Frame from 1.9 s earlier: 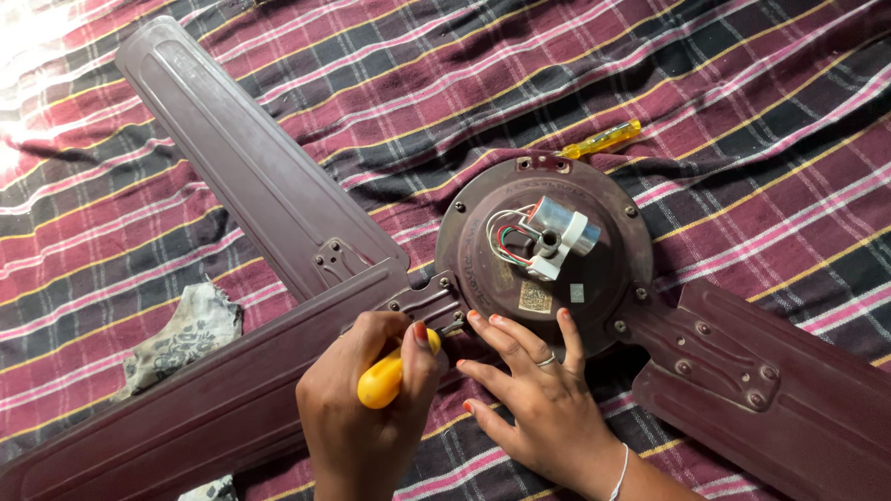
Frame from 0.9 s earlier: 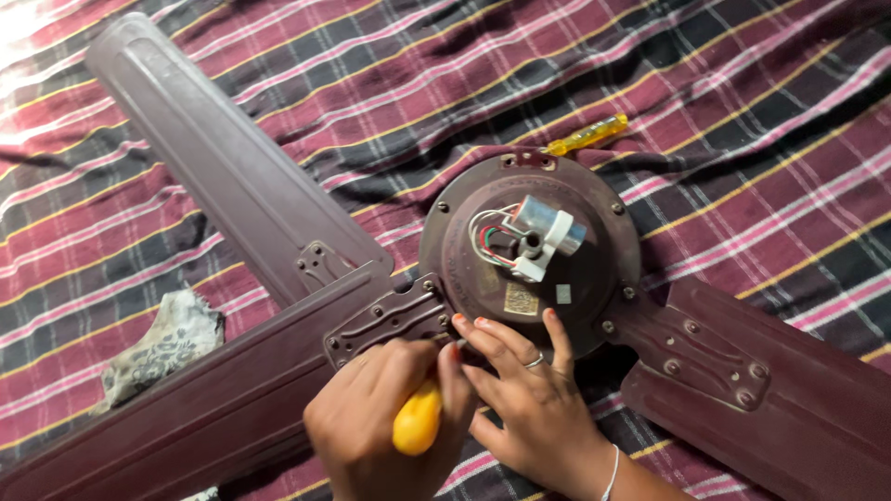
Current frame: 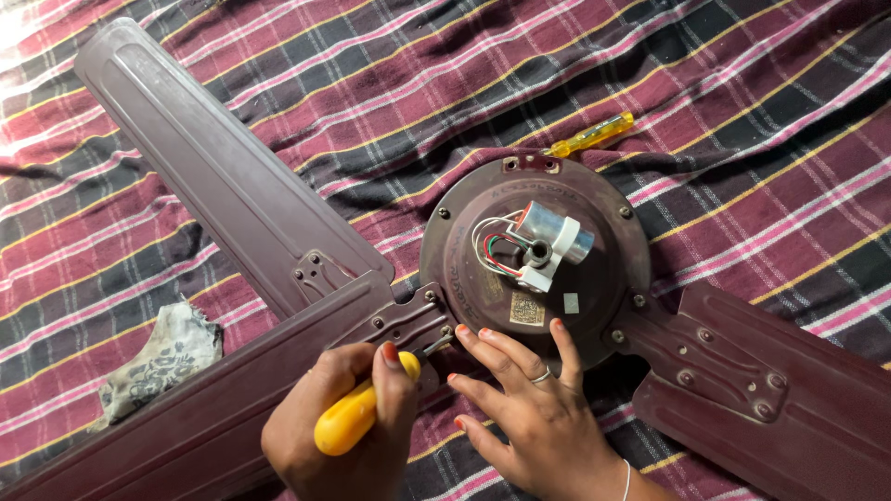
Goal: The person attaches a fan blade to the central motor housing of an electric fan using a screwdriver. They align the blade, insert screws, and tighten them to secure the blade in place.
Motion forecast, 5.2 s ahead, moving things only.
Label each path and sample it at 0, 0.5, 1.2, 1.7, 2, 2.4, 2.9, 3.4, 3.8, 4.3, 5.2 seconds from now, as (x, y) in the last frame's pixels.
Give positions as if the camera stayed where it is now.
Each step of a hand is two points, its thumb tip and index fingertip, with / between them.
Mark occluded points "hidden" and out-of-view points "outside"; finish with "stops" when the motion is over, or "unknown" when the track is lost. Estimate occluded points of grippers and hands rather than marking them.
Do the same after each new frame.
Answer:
yellow-handled screwdriver with black collar: (376, 394) (351, 366) (363, 363) (376, 381) (398, 368) (407, 367) (354, 349) (345, 328) (366, 318) (367, 309) (373, 294)
small metal blade screw: (447, 331) (448, 330) (451, 326) (449, 327) (457, 322) (460, 323) (462, 324) (470, 320) (486, 317) stops
left hand: (393, 349)/(386, 354) (365, 360)/(327, 346) (374, 380)/(325, 344) (382, 414)/(372, 364) (377, 411)/(398, 370) (385, 395)/(401, 371) (357, 386)/(335, 330) (365, 372)/(349, 335) (382, 352)/(368, 317) (387, 351)/(375, 312) (450, 386)/(385, 298)
right hand: (461, 423)/(458, 383) (461, 424)/(459, 383) (463, 416)/(458, 382) (465, 416)/(460, 382) (470, 408)/(465, 376) (475, 401)/(470, 369) (475, 392)/(468, 349) (472, 350)/(465, 319) (482, 335)/(486, 315) (487, 329)/(484, 313) (486, 328)/(487, 314)

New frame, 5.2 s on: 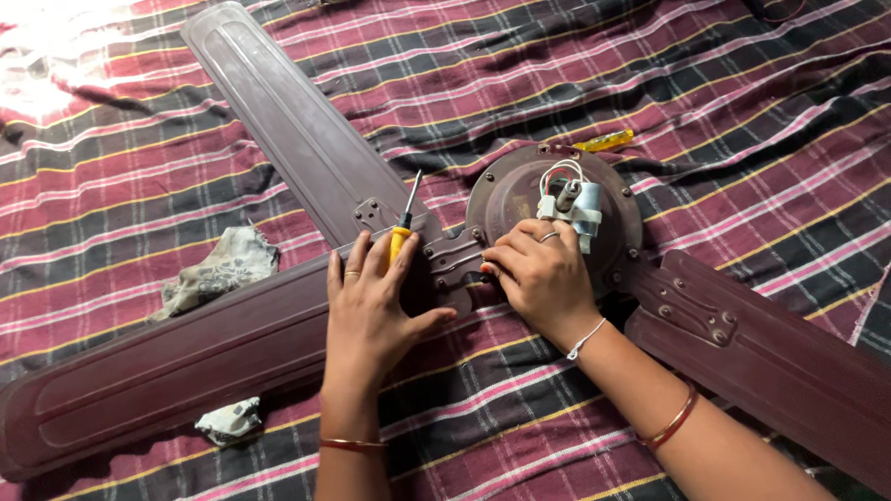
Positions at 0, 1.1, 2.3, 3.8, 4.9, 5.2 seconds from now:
yellow-handled screwdriver with black collar: (402, 230) (427, 224) stops
left hand: (453, 314)/(412, 235) (433, 342)/(435, 235) stops

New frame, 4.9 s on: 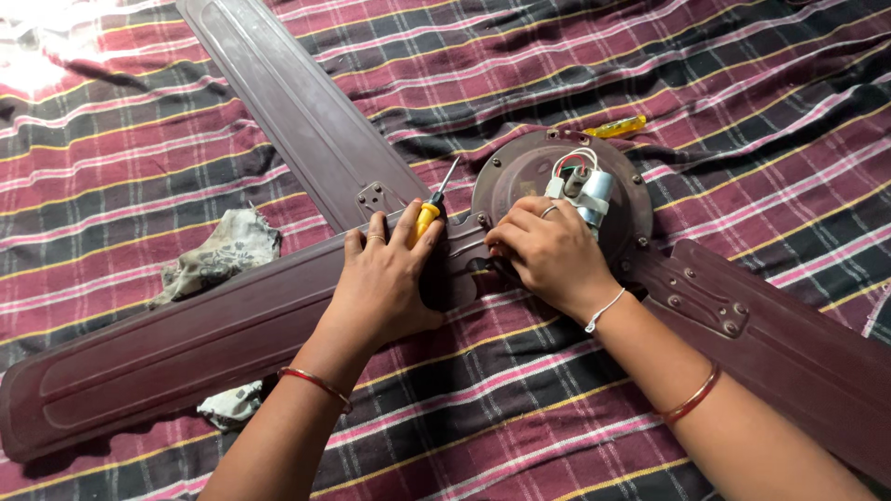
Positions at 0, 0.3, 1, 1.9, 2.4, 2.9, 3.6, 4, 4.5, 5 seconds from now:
right hand: (496, 251)/(494, 241) (489, 252)/(496, 239) (497, 257)/(492, 242) (486, 255)/(494, 238) (491, 255)/(495, 242) (490, 252)/(497, 240) (496, 254)/(498, 237) (496, 250)/(495, 237) (493, 212)/(482, 215) (480, 217)/(487, 208)

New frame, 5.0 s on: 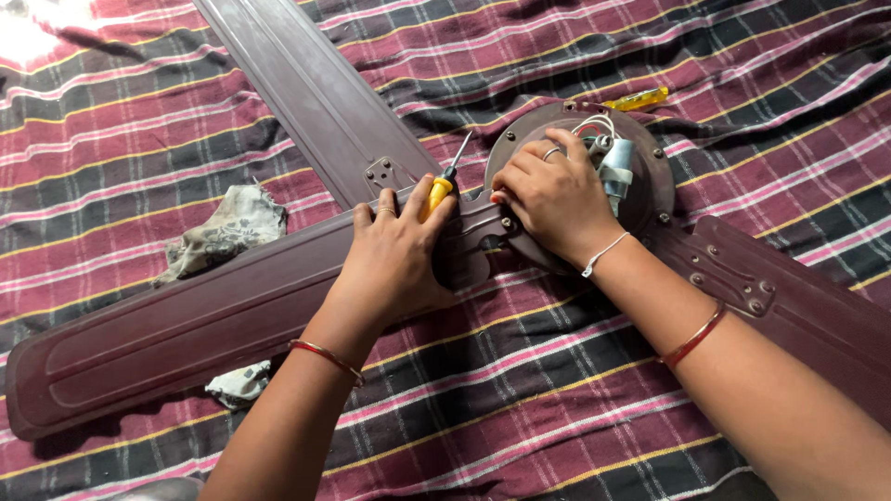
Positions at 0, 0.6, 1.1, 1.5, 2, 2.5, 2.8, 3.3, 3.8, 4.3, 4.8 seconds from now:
right hand: (493, 195)/(500, 186) (490, 201)/(501, 190) (493, 198)/(499, 190) (489, 203)/(493, 180) (486, 200)/(499, 189) (488, 200)/(499, 190) (493, 199)/(490, 183) (491, 198)/(495, 188) (492, 201)/(490, 187) (486, 204)/(489, 187) (492, 196)/(479, 166)

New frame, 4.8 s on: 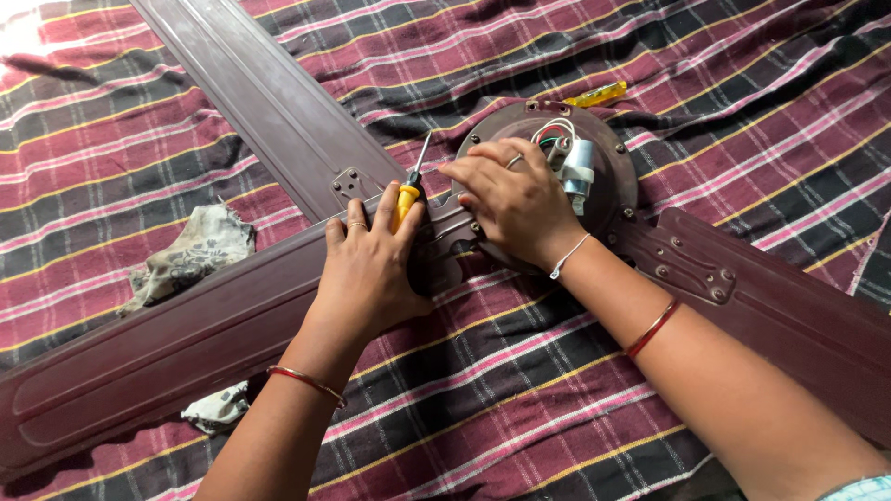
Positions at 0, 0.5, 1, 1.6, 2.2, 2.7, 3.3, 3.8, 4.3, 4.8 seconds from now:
right hand: (464, 198)/(449, 169) (458, 205)/(436, 160) (456, 208)/(439, 153) (452, 211)/(436, 150) (452, 205)/(441, 155) (449, 203)/(436, 161) stops

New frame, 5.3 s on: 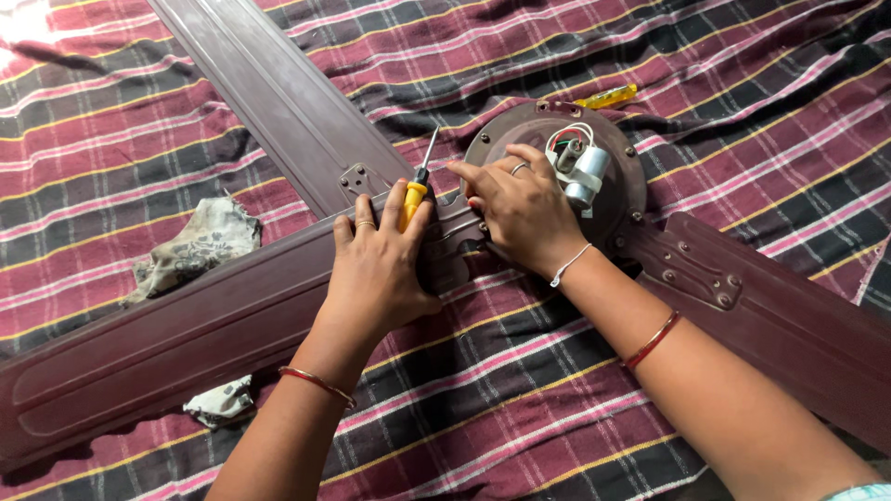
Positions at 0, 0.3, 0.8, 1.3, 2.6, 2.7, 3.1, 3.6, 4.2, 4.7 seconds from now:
yellow-handled screwdriver with black collar: (418, 185) (418, 185) (419, 183) (424, 195) (518, 340) stops
left hand: (433, 308)/(427, 198) (431, 307)/(427, 199) (434, 309)/(428, 197) (440, 311)/(436, 202) (495, 230)/(474, 231) (493, 229)/(474, 231) (482, 235)/(485, 227) (488, 231)/(474, 232) (483, 234)/(477, 227) (472, 203)/(460, 207)
right hand: (471, 199)/(449, 162) (466, 203)/(456, 157) (469, 196)/(451, 158) (521, 290)/(514, 270) (543, 306)/(542, 313) stops

